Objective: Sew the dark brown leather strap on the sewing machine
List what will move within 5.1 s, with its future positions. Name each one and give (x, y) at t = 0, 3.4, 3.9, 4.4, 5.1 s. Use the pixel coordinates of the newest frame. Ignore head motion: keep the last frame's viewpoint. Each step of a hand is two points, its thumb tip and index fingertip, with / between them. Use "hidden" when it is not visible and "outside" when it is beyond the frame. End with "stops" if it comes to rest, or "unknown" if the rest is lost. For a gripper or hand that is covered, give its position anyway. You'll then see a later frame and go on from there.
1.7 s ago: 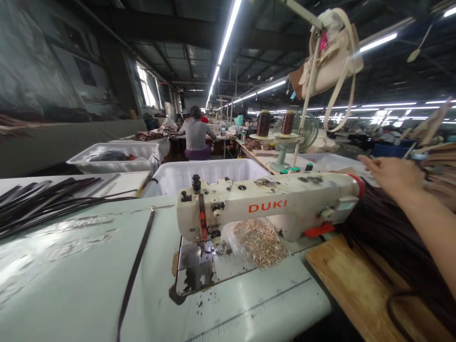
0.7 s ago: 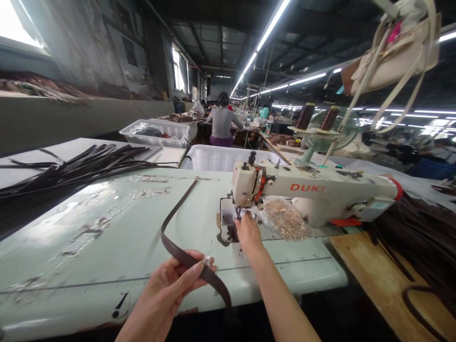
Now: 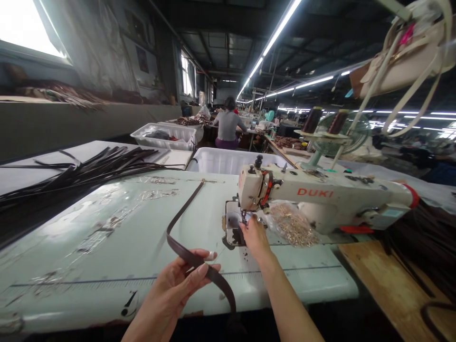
dark brown leather strap: (194, 261) (231, 261) (247, 235) (244, 226) (246, 228)
small metal scissors: hidden (268, 296) (253, 251) (241, 244) hidden
right hand: (241, 224)/(243, 222) (268, 291)/(262, 284) (255, 251)/(250, 244) (244, 242)/(242, 235) (257, 237)/(252, 235)

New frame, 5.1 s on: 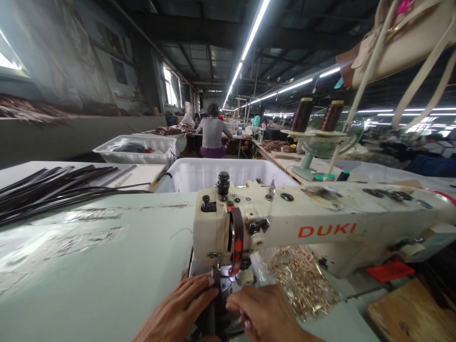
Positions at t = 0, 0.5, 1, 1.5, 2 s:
dark brown leather strap: (218, 302) (220, 314) (221, 313) (218, 320) (220, 322)
left hand: (215, 337)/(220, 292) (215, 293)/(224, 292) (217, 289)/(225, 285) (206, 296)/(218, 280) (218, 299)/(224, 296)
right hand: (239, 316)/(230, 311) (248, 301)/(234, 296) (233, 287)/(238, 281) (235, 293)/(233, 284) (231, 295)/(235, 287)

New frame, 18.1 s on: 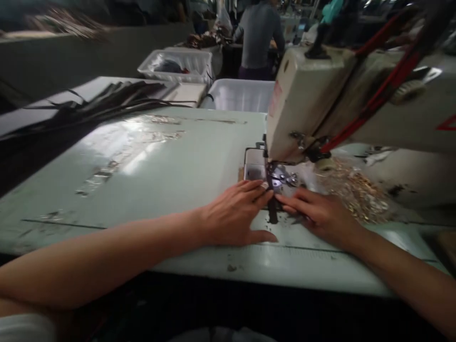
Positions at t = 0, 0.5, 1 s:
small metal scissors: (299, 219) (292, 226) (292, 228)
left hand: (278, 246)/(274, 193) (267, 213)/(274, 202) (273, 193)/(270, 197)

